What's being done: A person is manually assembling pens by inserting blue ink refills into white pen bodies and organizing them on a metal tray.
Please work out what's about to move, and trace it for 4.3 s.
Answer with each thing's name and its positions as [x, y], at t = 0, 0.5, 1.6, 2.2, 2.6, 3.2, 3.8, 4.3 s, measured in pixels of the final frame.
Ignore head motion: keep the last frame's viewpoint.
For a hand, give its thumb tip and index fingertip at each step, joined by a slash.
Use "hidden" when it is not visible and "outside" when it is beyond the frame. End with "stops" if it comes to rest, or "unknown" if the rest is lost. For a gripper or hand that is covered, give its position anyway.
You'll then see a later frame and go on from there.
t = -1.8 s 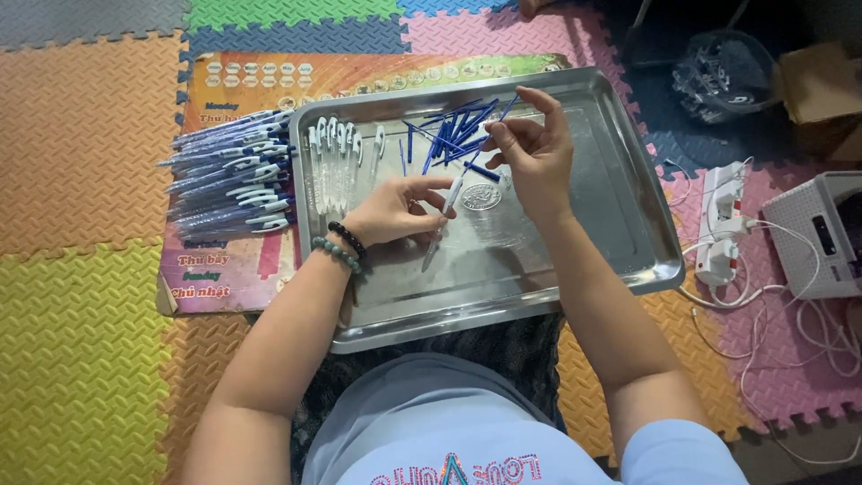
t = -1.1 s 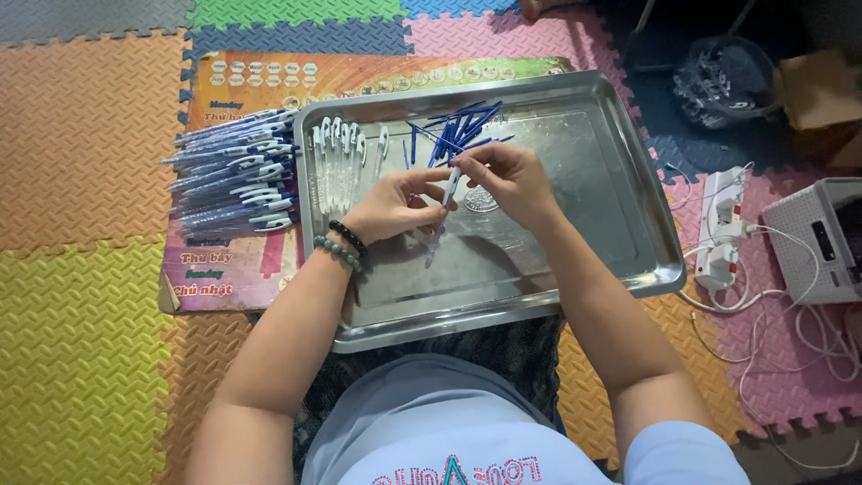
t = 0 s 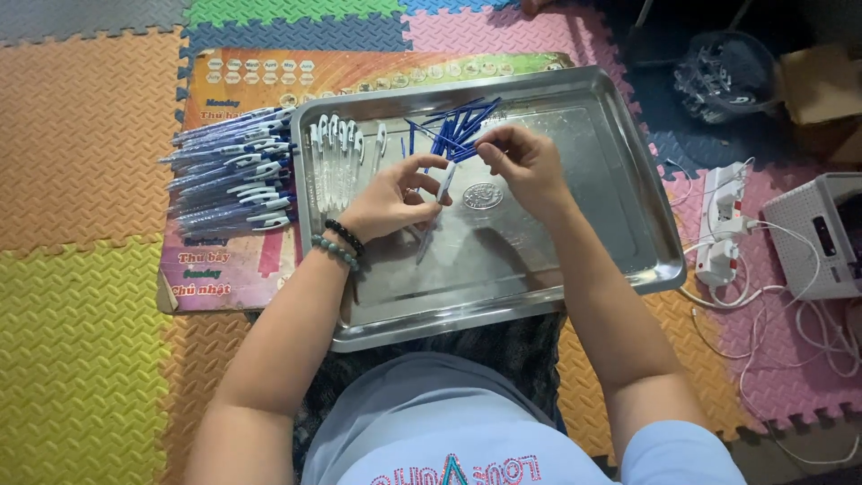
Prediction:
clear pen body with white clip: [436, 209] [435, 214] [436, 209] [438, 210] [436, 212] [421, 193] [224, 168] hidden
left hand: [434, 209]/[447, 159] [433, 214]/[450, 175] [435, 209]/[448, 179] [436, 210]/[448, 179] [435, 210]/[449, 180] [424, 195]/[435, 166] [213, 178]/[238, 163] [259, 164]/[262, 149]
right hand: [479, 148]/[479, 144] [482, 145]/[471, 144] [469, 156]/[465, 153] [469, 158]/[471, 165] [468, 165]/[465, 163] [476, 152]/[473, 149] [490, 136]/[493, 137] [525, 164]/[529, 164]

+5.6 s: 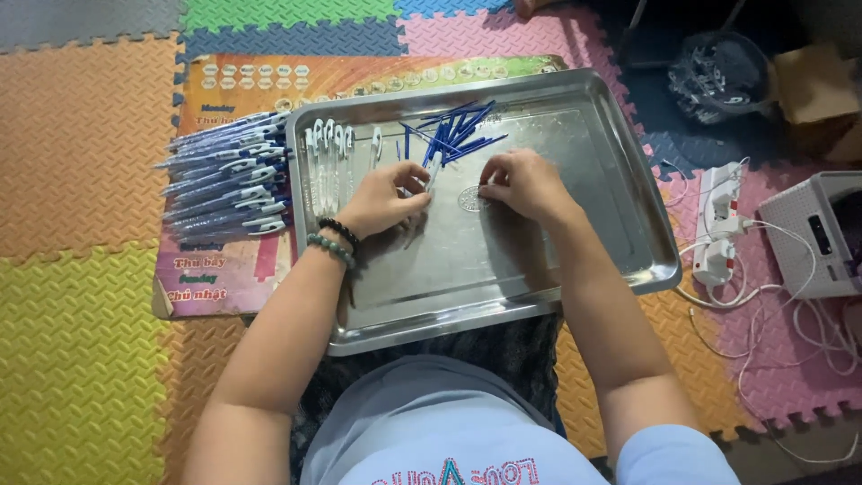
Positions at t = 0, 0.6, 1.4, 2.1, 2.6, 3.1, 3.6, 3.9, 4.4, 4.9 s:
clear pen body with white clip: [422, 197] [438, 212] [440, 214] [424, 188] [426, 207] [416, 197] [403, 178] [428, 173] [431, 211] [436, 218]
thin blue ink refill: hidden hidden hidden hidden hidden hidden [428, 184] [462, 164] [492, 118] [473, 132]
left hand: [424, 199]/[427, 179] [436, 221]/[446, 199] [435, 225]/[446, 201] [424, 192]/[432, 168] [428, 207]/[439, 187] [418, 196]/[424, 177] [404, 183]/[409, 165] [435, 179]/[432, 161] [432, 215]/[439, 202] [436, 222]/[443, 209]
right hand: [486, 193]/[487, 182] [470, 153]/[478, 142] [461, 163]/[472, 157] [455, 165]/[447, 157] [442, 206]/[452, 197] [413, 208]/[417, 208] [421, 227]/[418, 214] [462, 194]/[449, 178] [477, 132]/[529, 68] [469, 146]/[494, 87]

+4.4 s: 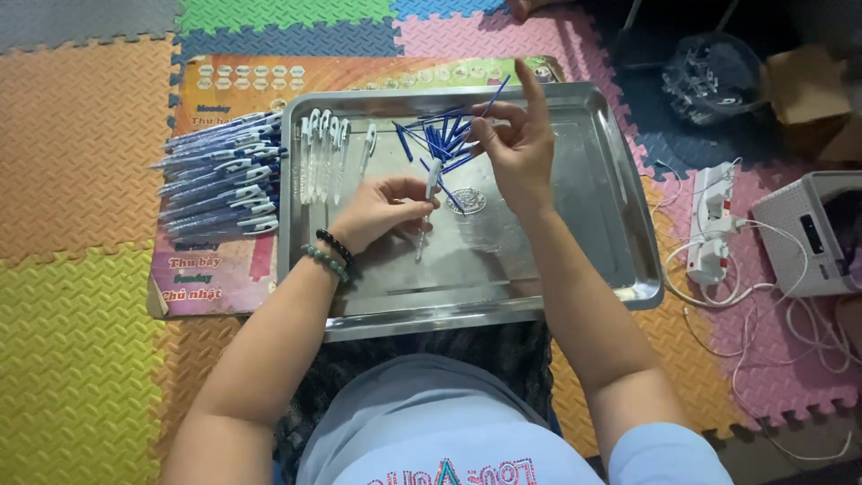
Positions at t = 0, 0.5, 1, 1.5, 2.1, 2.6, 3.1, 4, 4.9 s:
thin blue ink refill: [488, 112] [468, 126] [433, 164] hidden hidden hidden hidden hidden hidden
blue pen plunger tube: hidden hidden hidden [463, 157] [452, 146] [452, 147] [451, 146] [451, 150] [442, 145]
left hand: [427, 210]/[434, 196] [432, 217]/[439, 204] [427, 212]/[434, 192] [428, 202]/[429, 180] [424, 207]/[428, 186] [426, 214]/[431, 193] [428, 213]/[433, 192] [430, 206]/[433, 186] [425, 197]/[429, 179]
right hand: [472, 126]/[524, 61] [464, 141]/[489, 80] [445, 153]/[436, 146] [470, 160]/[466, 148] [449, 162]/[452, 121] [457, 138]/[463, 118] [446, 146]/[463, 122] [450, 146]/[459, 124] [452, 141]/[445, 138]

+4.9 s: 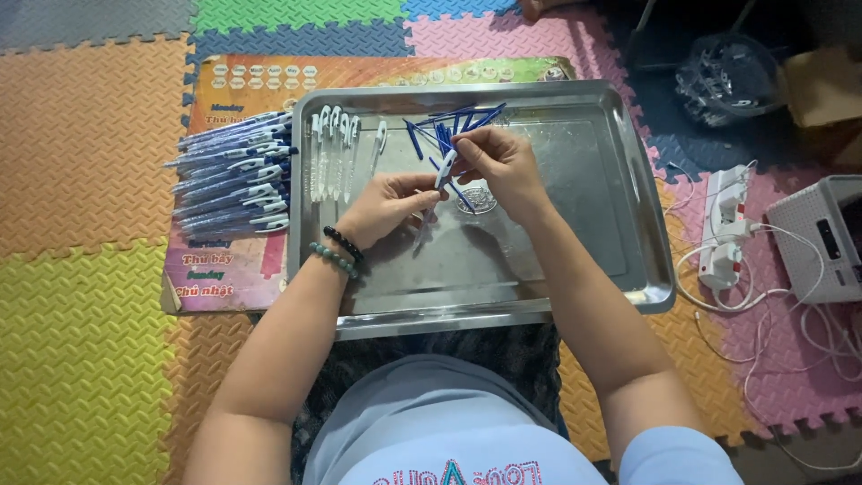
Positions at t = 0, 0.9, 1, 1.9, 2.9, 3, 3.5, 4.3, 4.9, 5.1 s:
clear pen body with white clip: [432, 199] [432, 203] [433, 203] [229, 150] hidden hidden hidden hidden hidden hidden
clear pen body with white clip: hidden hidden hidden hidden hidden hidden hidden [439, 183] [447, 194] [452, 198]
left hand: [435, 198]/[440, 180] [432, 198]/[438, 182] [431, 197]/[439, 181] [228, 175]/[250, 147] [277, 167]/[261, 129] [276, 168]/[259, 129] [353, 157]/[350, 148] [449, 193]/[436, 178] [450, 210]/[449, 192] [453, 215]/[454, 196]
right hand: [464, 142]/[456, 139] [463, 148]/[459, 146] [463, 147]/[459, 144] [469, 148]/[464, 140] [496, 153]/[494, 146] [499, 156]/[498, 149] [493, 183]/[489, 177] [464, 167]/[467, 160] [490, 134]/[498, 129] [489, 131]/[495, 125]

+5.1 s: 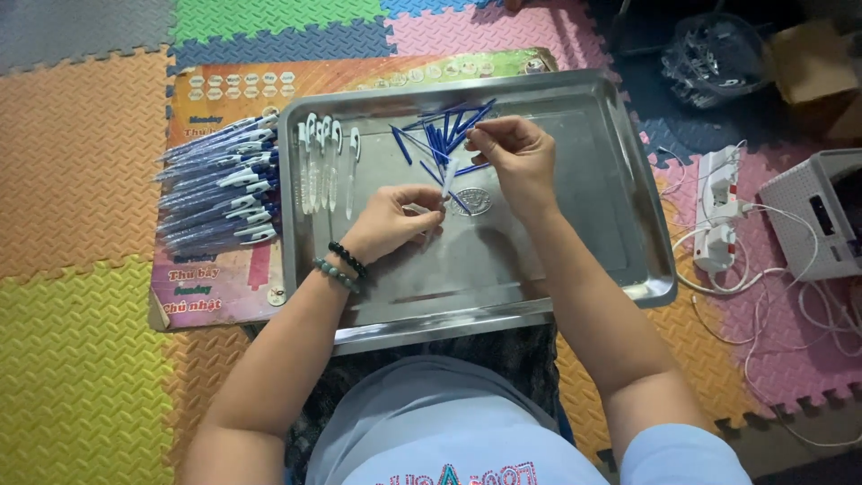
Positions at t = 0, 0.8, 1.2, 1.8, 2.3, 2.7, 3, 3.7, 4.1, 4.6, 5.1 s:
clear pen body with white clip: [440, 202] [436, 201] [411, 181] [427, 221] [430, 223] [427, 216] [414, 192] [411, 195] [422, 209] [430, 215] [431, 215]
thin blue ink refill: [454, 197] [454, 197] [442, 190] [463, 126] [458, 134] [433, 170] hidden hidden hidden hidden hidden
blue pen plunger tube: hidden hidden hidden hidden hidden hidden hidden [451, 168] [446, 147] [456, 152] [453, 157]
left hand: [442, 219]/[442, 200] [436, 218]/[439, 196] [422, 192]/[419, 174] [426, 235]/[433, 209] [427, 237]/[436, 207] [427, 231]/[434, 198] [419, 206]/[419, 174] [418, 204]/[414, 174] [425, 224]/[427, 194] [431, 233]/[436, 200] [432, 226]/[438, 198]
right hand: [474, 135]/[480, 128] [455, 152]/[456, 149] [452, 200]/[456, 194] [459, 151]/[491, 85] [452, 158]/[483, 94] [444, 161]/[443, 153] [452, 156]/[448, 145] [462, 180]/[458, 167] [453, 161]/[456, 124] [457, 146]/[463, 127] [460, 149]/[457, 130]

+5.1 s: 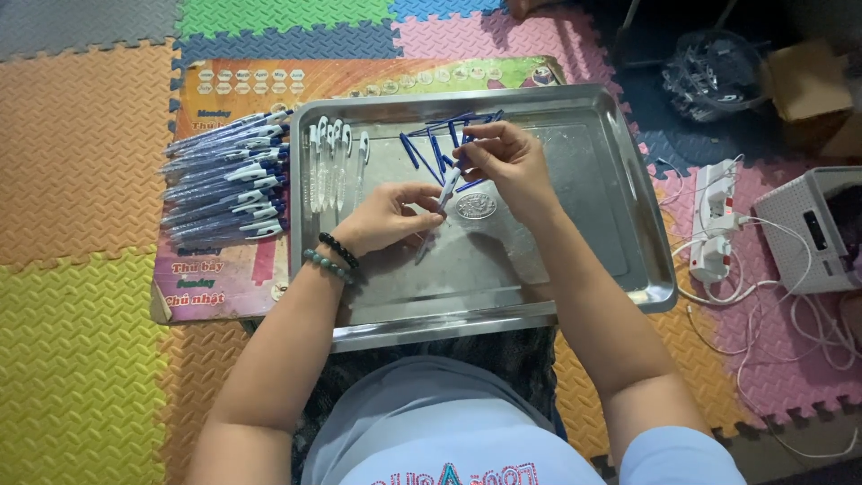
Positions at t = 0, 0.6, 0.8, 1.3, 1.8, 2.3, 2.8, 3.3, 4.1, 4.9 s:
clear pen body with white clip: [438, 213] [435, 208] [435, 205] [432, 200] [432, 203] [419, 196] [218, 143] [213, 154] hidden hidden
clear pen body with white clip: [361, 168] [361, 168] [361, 168] [361, 168] [361, 168] [361, 168] [361, 168] [361, 168] [373, 170] [417, 209]
left hand: [439, 223]/[444, 196] [435, 215]/[442, 188] [437, 214]/[443, 187] [432, 209]/[438, 185] [433, 210]/[438, 186] [422, 204]/[427, 180] [214, 156]/[231, 140] [207, 169]/[221, 144] [364, 177]/[352, 172] [419, 207]/[414, 187]
right hand: [469, 147]/[466, 129] [467, 144]/[462, 136] [471, 141]/[463, 137] [467, 149]/[462, 149] [464, 154]/[459, 151] [472, 147]/[467, 140] [482, 141]/[475, 135] [513, 135]/[508, 125] [452, 209]/[448, 205] [466, 189]/[468, 186]

